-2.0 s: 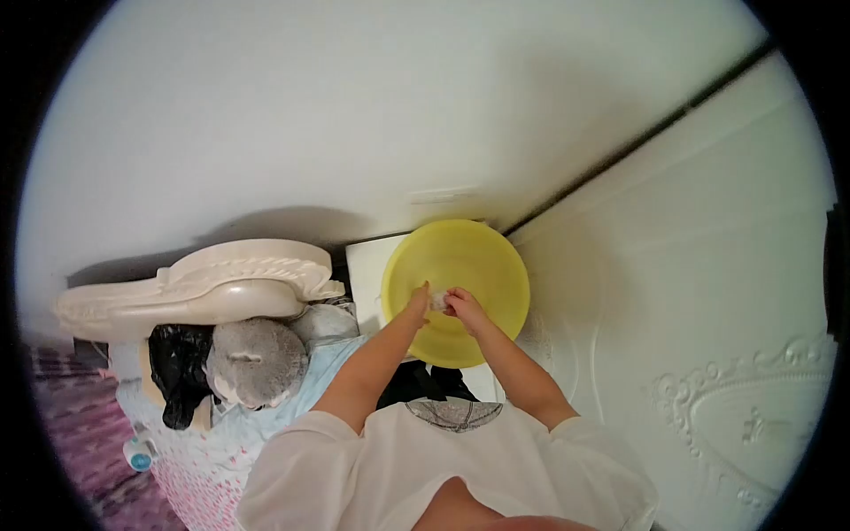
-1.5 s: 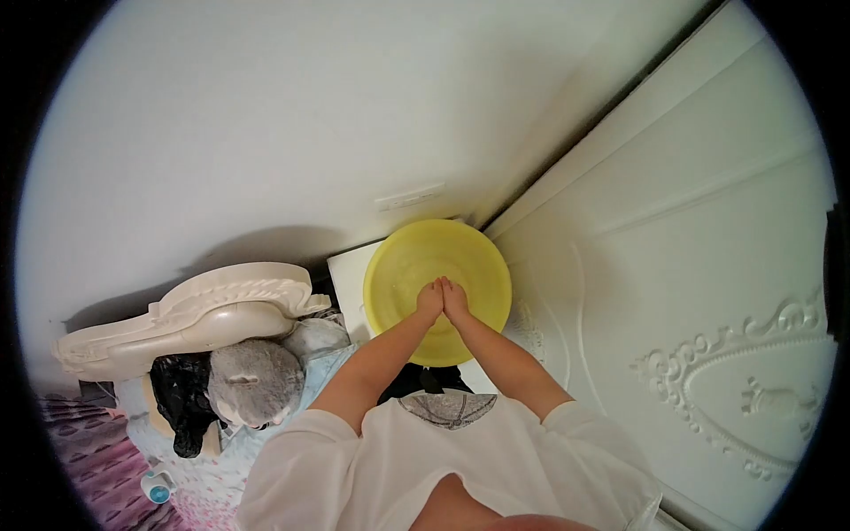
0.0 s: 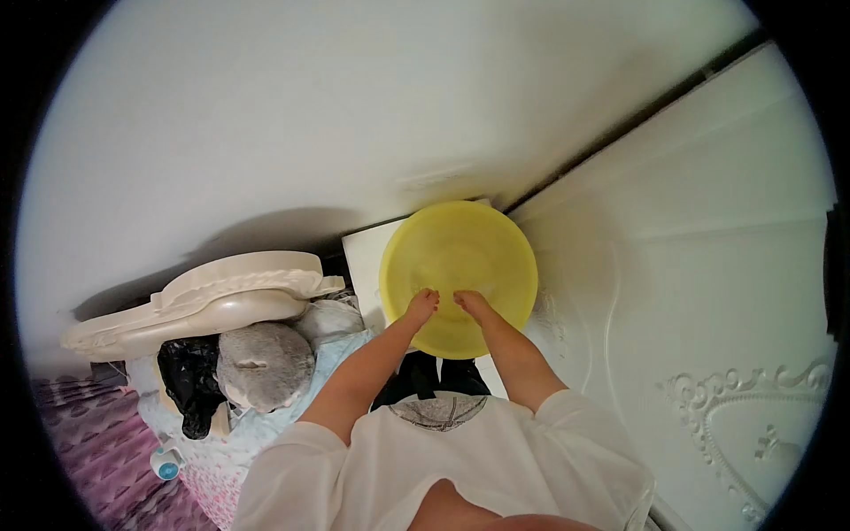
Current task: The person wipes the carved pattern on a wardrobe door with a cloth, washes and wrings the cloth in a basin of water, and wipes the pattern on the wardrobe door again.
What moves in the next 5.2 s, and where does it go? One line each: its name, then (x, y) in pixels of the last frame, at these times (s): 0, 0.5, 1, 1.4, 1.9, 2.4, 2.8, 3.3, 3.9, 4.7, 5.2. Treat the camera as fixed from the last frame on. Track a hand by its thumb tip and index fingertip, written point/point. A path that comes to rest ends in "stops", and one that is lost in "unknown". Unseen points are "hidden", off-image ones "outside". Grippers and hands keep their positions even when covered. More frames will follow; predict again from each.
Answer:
small white cloth: (454, 293) (456, 292) (473, 288) (484, 286) (495, 284) (473, 307) (472, 321) (470, 301) (477, 301) (486, 300) (492, 293)
left hand: (438, 292)/(439, 298) (447, 268)/(455, 272) (472, 273)/(469, 278) (468, 278)/(468, 284) (433, 287)/(435, 298) (423, 290)/(429, 302) (429, 294)/(433, 305) (446, 288)/(441, 291) (466, 268)/(465, 279) (448, 283)/(443, 284) (437, 301)/(437, 303)
right hand: (454, 295)/(452, 298) (465, 288)/(469, 287) (478, 271)/(468, 279) (471, 277)/(458, 286) (492, 286)/(497, 282) (476, 298)/(491, 279) (474, 334)/(475, 318) (463, 311)/(467, 303) (467, 270)/(460, 286) (490, 291)/(491, 288) (479, 308)/(480, 306)

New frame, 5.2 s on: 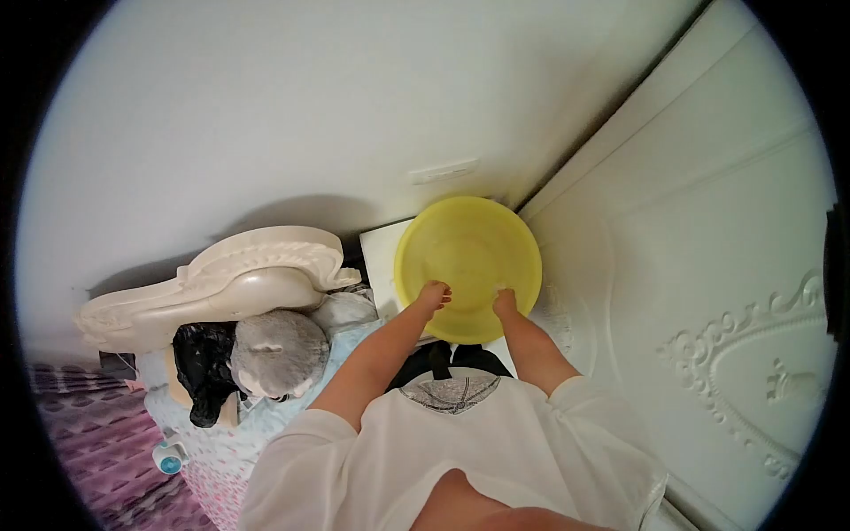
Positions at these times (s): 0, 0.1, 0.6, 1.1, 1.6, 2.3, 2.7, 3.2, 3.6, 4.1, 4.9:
small white cloth: (501, 288) (492, 294) (488, 295) (464, 275) (467, 270) (473, 260) (490, 262) (474, 262) (463, 274) (483, 267) (459, 294)
left hand: (447, 284)/(448, 287) (447, 284)/(448, 286) (449, 287)/(450, 290) (449, 265)/(451, 269) (472, 262)/(468, 272) (472, 264)/(462, 247) (471, 266)/(469, 254) (455, 261)/(445, 245) (458, 265)/(464, 255) (448, 267)/(445, 257) (433, 275)/(431, 277)
right hand: (489, 302)/(489, 301) (481, 317)/(483, 315) (475, 309)/(476, 302) (480, 265)/(471, 269) (476, 260)/(462, 270) (481, 261)/(483, 263) (496, 260)/(495, 254) (514, 259)/(512, 251) (495, 267)/(491, 265) (509, 258)/(507, 259) (463, 287)/(457, 287)

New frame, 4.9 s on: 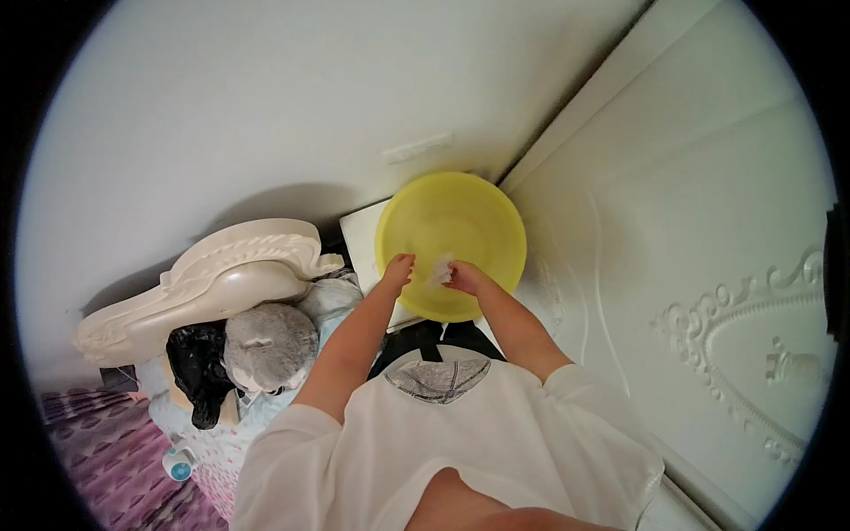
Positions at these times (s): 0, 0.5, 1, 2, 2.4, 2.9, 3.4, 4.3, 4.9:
small white cloth: (442, 271) (453, 249) (468, 246) (459, 241) (474, 248) (470, 248) (490, 255) (443, 270) (463, 241)
left hand: (414, 254)/(413, 256) (432, 236)/(442, 236) (459, 236)/(458, 230) (453, 238)/(448, 236) (455, 244)/(448, 243) (455, 245)/(446, 233) (457, 260)/(462, 252) (419, 259)/(419, 260) (436, 225)/(439, 216)
right hand: (446, 263)/(440, 264) (468, 234)/(460, 235) (470, 222)/(462, 234) (477, 237)/(475, 235) (493, 234)/(497, 228) (499, 243)/(502, 242) (493, 251)/(493, 247) (447, 259)/(439, 258) (483, 248)/(480, 236)

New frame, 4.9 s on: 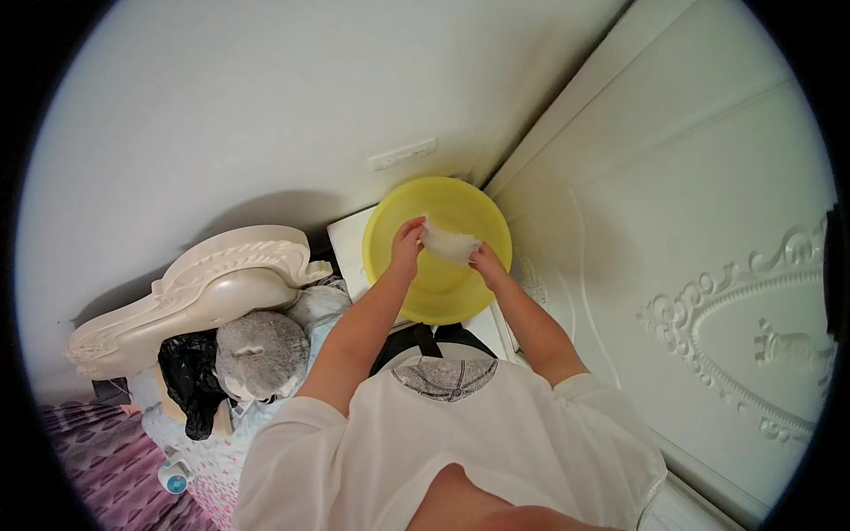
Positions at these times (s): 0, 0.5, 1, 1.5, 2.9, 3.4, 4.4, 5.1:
small white cloth: (449, 243) (439, 249) (476, 241) (426, 270) hidden (460, 249) (460, 251) (446, 246)
left hand: (422, 227)/(425, 219) (432, 238)/(440, 229) (410, 252)/(415, 247) (405, 260)/(405, 261) (457, 261)/(461, 250) (449, 251)/(448, 241) (429, 249)/(431, 252) (434, 249)/(437, 253)
right hand: (468, 250)/(465, 238) (441, 247)/(442, 240) (481, 246)/(479, 238) (428, 264)/(424, 261) (462, 240)/(453, 237) (461, 236)/(457, 236) (460, 228)/(460, 245) (461, 238)/(460, 254)

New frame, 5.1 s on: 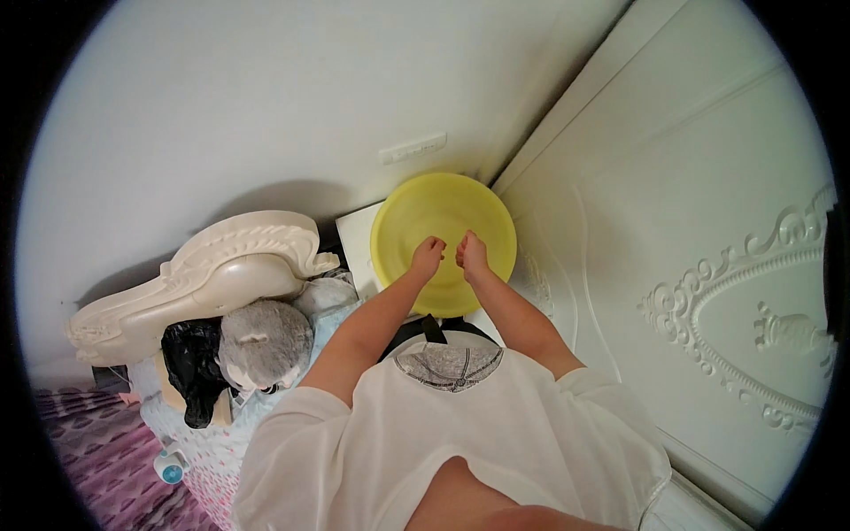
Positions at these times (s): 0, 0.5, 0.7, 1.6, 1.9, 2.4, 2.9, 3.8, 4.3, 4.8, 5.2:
small white cloth: (453, 237) (444, 234) (450, 230) (576, 336) (603, 432) (589, 499) (574, 518) outside outside outside outside
left hand: (441, 241)/(444, 245) (439, 227)/(443, 226) (446, 231)/(448, 225) (578, 338)/(580, 327) (601, 426)/(606, 422) (590, 494)/(594, 491) (581, 516)/(584, 513) outside outside outside outside
right hand: (467, 230)/(467, 245) (443, 233)/(444, 224) (449, 239)/(458, 227) (579, 341)/(581, 336) (614, 439)/(617, 436) (597, 503)/(599, 501) (584, 520)/(594, 515) outside outside outside outside

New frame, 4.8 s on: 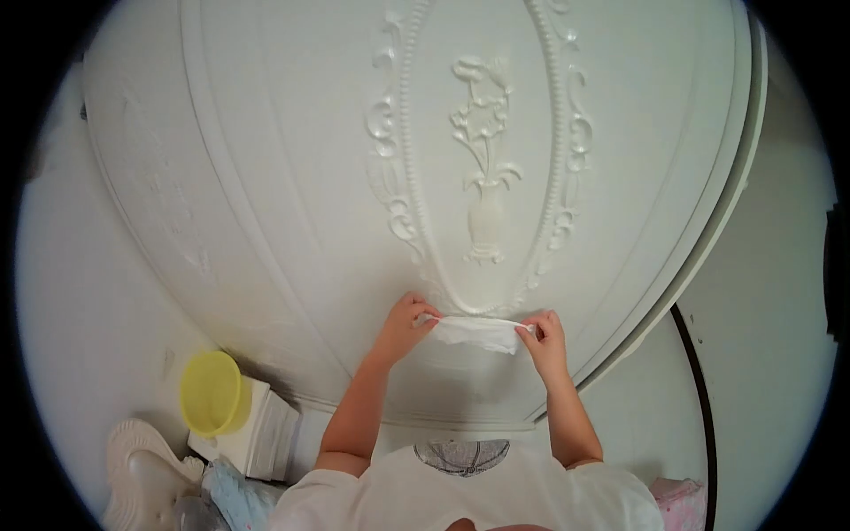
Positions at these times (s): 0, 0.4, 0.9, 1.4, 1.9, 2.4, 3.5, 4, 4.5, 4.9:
small white cloth: (478, 333) (481, 263) (478, 143) (476, 53) (471, 51) (475, 93) (468, 26) (464, 47) (466, 53) (459, 41)
left hand: (434, 321)/(435, 316) (424, 240)/(426, 234) (433, 160)/(429, 117) (471, 86)/(468, 34) (472, 82)/(460, 30) (473, 129)/(461, 73) (509, 84)/(462, 12) (481, 83)/(456, 19) (493, 104)/(457, 32) (487, 89)/(461, 25)
right hand: (519, 329)/(525, 327) (541, 269)/(547, 266) (515, 171)/(541, 129) (487, 91)/(487, 42) (480, 79)/(475, 36) (485, 127)/(488, 75) (469, 70)/(472, 11) (470, 70)/(466, 19) (475, 79)/(467, 30) (466, 73)/(463, 28)

